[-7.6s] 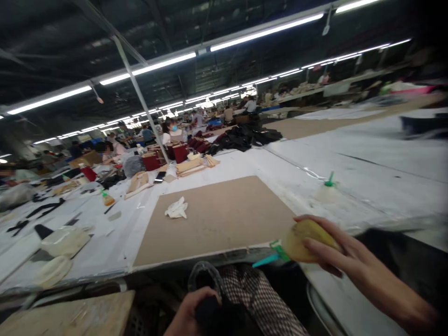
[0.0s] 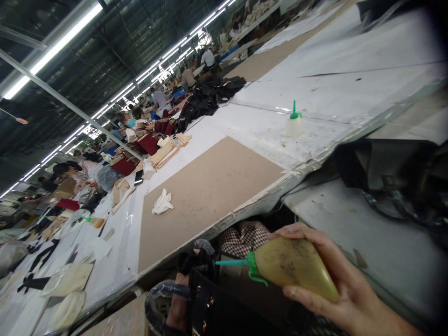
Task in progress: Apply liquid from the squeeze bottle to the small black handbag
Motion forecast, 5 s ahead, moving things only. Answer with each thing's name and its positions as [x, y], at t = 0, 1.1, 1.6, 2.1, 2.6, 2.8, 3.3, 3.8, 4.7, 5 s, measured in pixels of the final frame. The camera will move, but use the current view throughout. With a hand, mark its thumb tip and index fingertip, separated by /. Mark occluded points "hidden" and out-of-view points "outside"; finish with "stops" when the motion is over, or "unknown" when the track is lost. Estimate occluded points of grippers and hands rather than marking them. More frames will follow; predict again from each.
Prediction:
squeeze bottle of amber liquid with green nozzle: [290, 266] [302, 270] [306, 265] [283, 250] [270, 241] [268, 243] [272, 251] [267, 245] [282, 263] [292, 274]
small black handbag with gold clasp: hidden hidden hidden [223, 308] [230, 302] [232, 303] [231, 303] [231, 303] [235, 310] [236, 310]
right hand: [285, 281]/[286, 236] [297, 286]/[301, 238] [300, 274]/[309, 234] unknown

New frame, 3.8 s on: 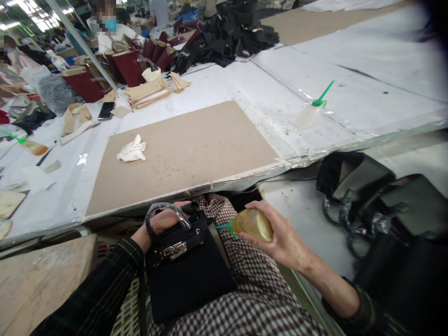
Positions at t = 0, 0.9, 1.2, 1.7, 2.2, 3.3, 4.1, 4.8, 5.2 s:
squeeze bottle of amber liquid with green nozzle: [251, 225] [258, 244] [262, 255] [272, 246] [268, 233] [248, 223] [256, 221] [255, 233] [255, 229]
small black handbag with gold clasp: [188, 266] [190, 271] [191, 272] [190, 268] [186, 261] [189, 265] [193, 265] [196, 261] [197, 257]
left hand: [197, 217]/[200, 211] [196, 220]/[202, 212] [197, 220]/[203, 214] [192, 220]/[199, 210] [192, 235]/[196, 228] [186, 255]/[196, 252] [187, 263]/[199, 259] [185, 289]/[205, 281] [186, 283]/[205, 277]
right hand: [243, 233]/[248, 208] [250, 253]/[249, 225] [255, 266]/[251, 235] [265, 253]/[265, 226] [260, 238]/[267, 217] [240, 228]/[243, 210] [249, 223]/[254, 209] [249, 232]/[251, 222] [250, 226]/[253, 220]

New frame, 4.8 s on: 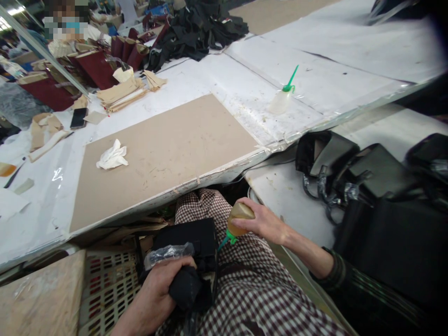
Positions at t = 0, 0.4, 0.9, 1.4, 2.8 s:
squeeze bottle of amber liquid with green nozzle: [239, 219] [240, 216] [242, 220] [248, 234] [257, 228]
small black handbag with gold clasp: [186, 257] [187, 252] [188, 252] [188, 254] [196, 252]
left hand: [177, 285]/[195, 274] [178, 280]/[195, 270] [180, 269]/[195, 259] [182, 269]/[195, 262] [184, 268]/[196, 266]
right hand: [234, 219]/[235, 209] [234, 214]/[238, 207] [235, 218]/[238, 215] [242, 230]/[240, 227] [245, 223]/[246, 222]

